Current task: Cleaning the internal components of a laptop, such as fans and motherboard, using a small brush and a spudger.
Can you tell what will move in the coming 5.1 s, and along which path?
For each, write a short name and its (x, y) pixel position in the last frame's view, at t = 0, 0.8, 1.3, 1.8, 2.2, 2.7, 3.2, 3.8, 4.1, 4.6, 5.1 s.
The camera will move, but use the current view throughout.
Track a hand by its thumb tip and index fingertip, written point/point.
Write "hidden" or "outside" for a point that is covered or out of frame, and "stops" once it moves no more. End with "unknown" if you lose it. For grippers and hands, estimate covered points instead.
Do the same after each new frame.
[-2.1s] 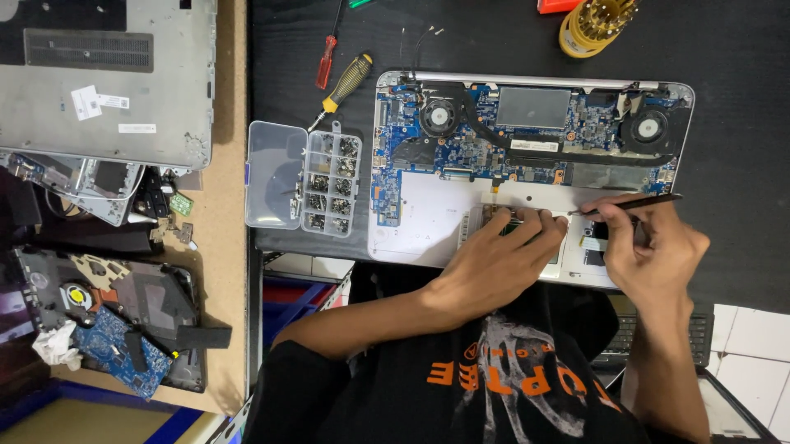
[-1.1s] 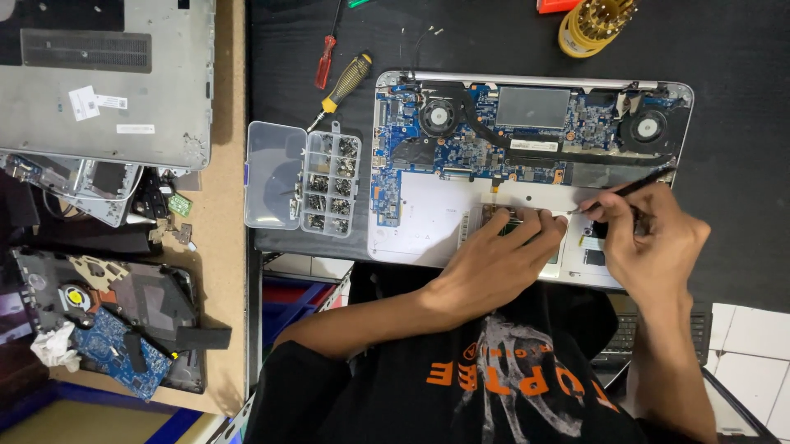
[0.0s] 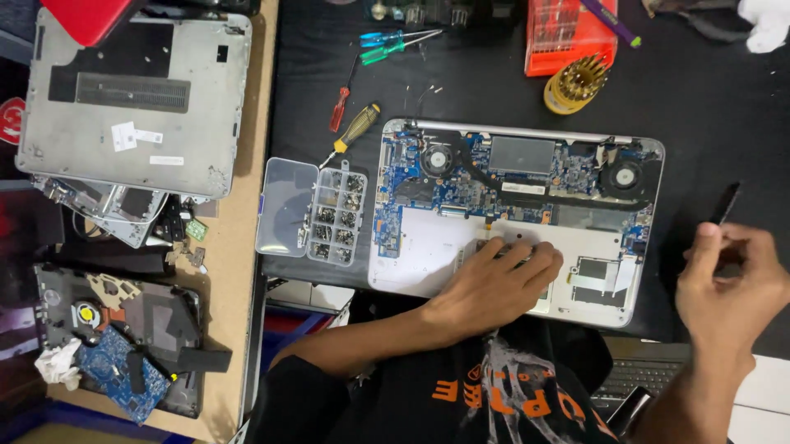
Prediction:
black tweezers: (716, 222) hidden hidden hidden (671, 213) (671, 213) (671, 213) (671, 213) (671, 213) hidden hidden
purple toothbrush: (602, 16) (602, 16) (602, 16) outside outside (605, 189) (470, 181) (464, 173) (408, 206) (380, 240) (391, 190)
left hand: (537, 266)/(554, 253) (508, 243)/(524, 213) (454, 188)/(458, 166) (455, 177)/(462, 159) (428, 162)/(434, 146) (401, 172)/(415, 162) (359, 209)/(404, 163) (354, 210)/(401, 159) (353, 208)/(400, 158) (370, 182)/(396, 158) (371, 186)/(396, 157)
right hand: (710, 222)/(715, 232) (664, 213)/(674, 218) (677, 187)/(678, 188) (633, 52)/(644, 15) (699, 31)/(700, 17) (648, 192)/(639, 185) (517, 186)/(492, 176) (509, 175)/(482, 174) (452, 199)/(432, 198) (428, 226)/(408, 226) (435, 196)/(416, 198)

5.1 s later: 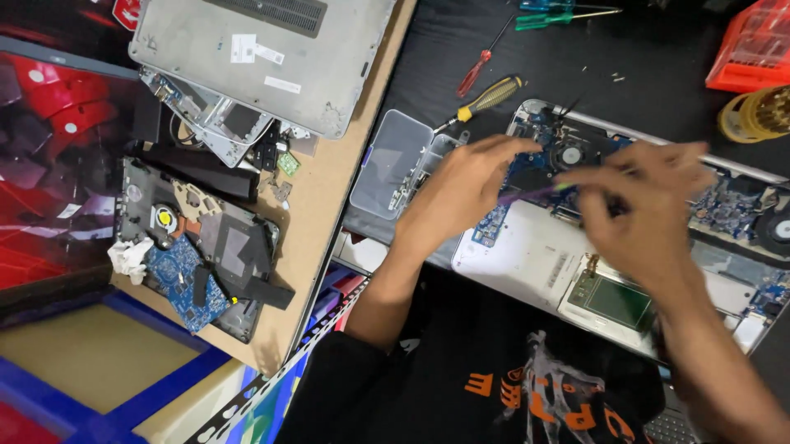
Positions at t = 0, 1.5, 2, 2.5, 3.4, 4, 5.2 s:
purple toothbrush: (562, 186) (588, 257) (561, 260) (522, 311) (620, 321) (593, 335) (691, 343)
left hand: (496, 170)/(539, 146) (235, 406)/(249, 443) (488, 212)/(497, 190) (480, 219)/(500, 196) (523, 265)/(548, 224) (535, 284)/(551, 218) (553, 287)/(547, 225)
right hand: (565, 199)/(541, 195) (591, 283)/(570, 262) (577, 276)/(550, 257) (554, 308)/(529, 293) (616, 326)/(608, 317) (596, 337)/(590, 320) (656, 329)/(657, 321)

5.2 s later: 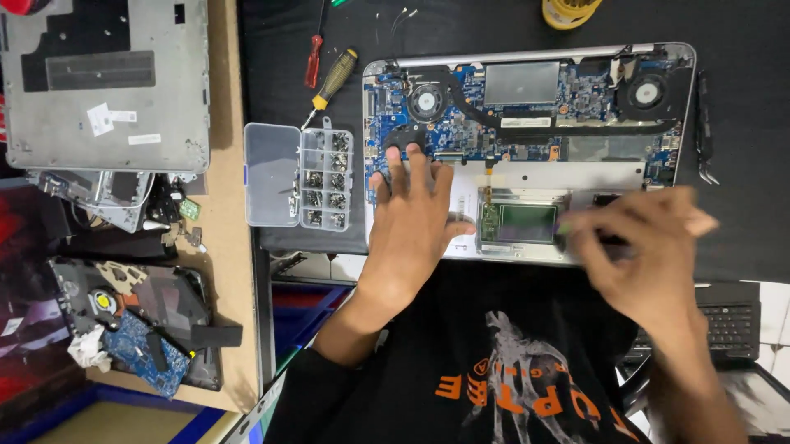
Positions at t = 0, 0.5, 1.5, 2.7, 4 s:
purple toothbrush: (568, 236) (638, 225) (534, 194) (632, 253) (553, 277)
left hand: (472, 229)/(438, 172) (471, 229)/(437, 173) (410, 210)/(432, 171) (474, 207)/(479, 189) (436, 188)/(456, 165)
right hand: (566, 235)/(566, 226) (647, 236)/(640, 230) (536, 207)/(544, 197) (617, 241)/(622, 222) (577, 256)/(545, 237)

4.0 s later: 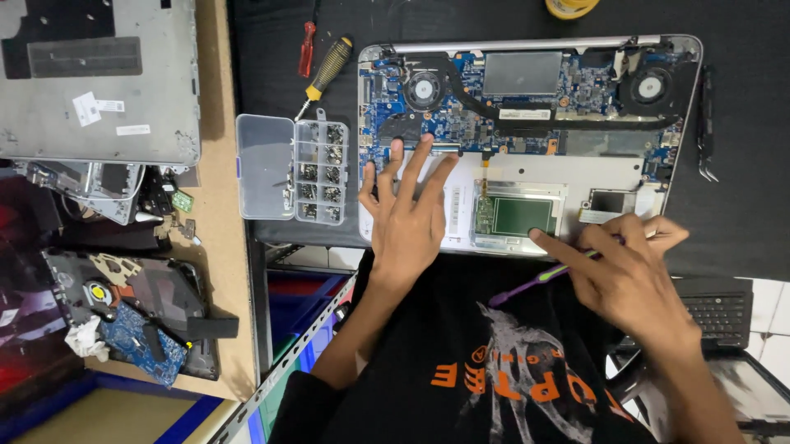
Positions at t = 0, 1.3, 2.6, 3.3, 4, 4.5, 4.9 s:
purple toothbrush: (551, 274) (673, 270) (685, 259) (670, 181) (695, 169) outside (700, 180)
left hand: (434, 182)/(455, 160) (596, 218)/(614, 205) (542, 223)/(612, 190) (556, 235)/(624, 159) (561, 224)/(594, 182) (633, 257)/(673, 200) (613, 276)/(648, 234)
right hand: (575, 252)/(543, 233) (720, 251)/(713, 297) (725, 227)/(728, 267) (684, 139)/(695, 187) (745, 129)/(744, 172) outside (681, 167)/(701, 172)

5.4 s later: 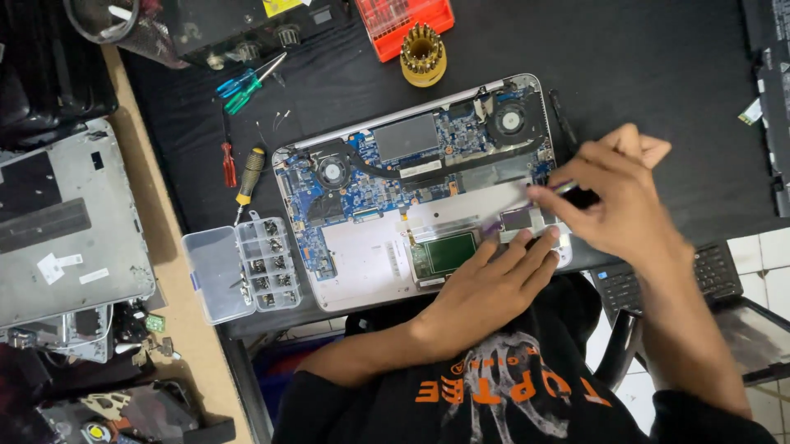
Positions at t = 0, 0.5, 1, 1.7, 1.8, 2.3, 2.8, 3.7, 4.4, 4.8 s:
purple toothbrush: (551, 195) (627, 160) (601, 205) (661, 172) (631, 182) (630, 159) (605, 151) (619, 120) (532, 152) (551, 142)
left hand: (519, 274)/(553, 251) (524, 273)/(554, 254) (530, 269)/(554, 255) (528, 263)/(553, 256) (536, 265)/(554, 258) (519, 233)/(519, 192) (519, 235)/(510, 200) (462, 221)/(458, 190) (394, 227)/(433, 183) (461, 212)/(452, 174)
right hand: (545, 187)/(560, 180) (585, 157)/(620, 160) (599, 187)/(621, 198) (658, 148)/(674, 168) (645, 157)/(663, 173) (629, 140)/(644, 156) (609, 128)/(624, 139) (597, 113)/(615, 125) (503, 162)/(518, 159) (535, 138)/(559, 137)

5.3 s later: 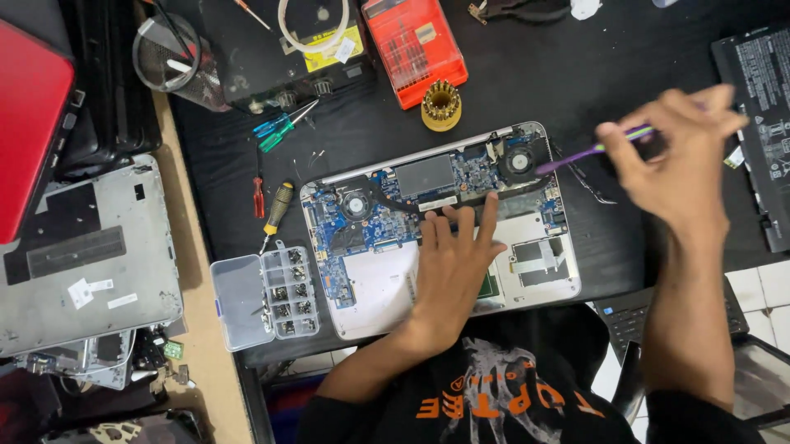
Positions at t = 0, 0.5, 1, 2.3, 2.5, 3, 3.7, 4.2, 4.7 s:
purple toothbrush: (605, 146) (585, 119) (564, 140) (587, 122) (569, 131) (575, 133) (589, 125) (591, 122) (586, 127)
left hand: (504, 247)/(488, 194) (512, 244)/(495, 190) (512, 216)/(481, 183) (528, 204)/(515, 151) (527, 202)/(521, 153) (518, 213)/(509, 159) (531, 234)/(521, 160) (530, 234)/(510, 168) (532, 236)/(513, 155)
right hand: (593, 129)/(611, 143) (569, 110)/(587, 120) (562, 117)/(579, 124) (568, 111)/(585, 115) (555, 120)/(569, 124) (563, 117)/(581, 122) (574, 108)/(591, 114) (579, 105)/(595, 112) (572, 109)/(586, 117)

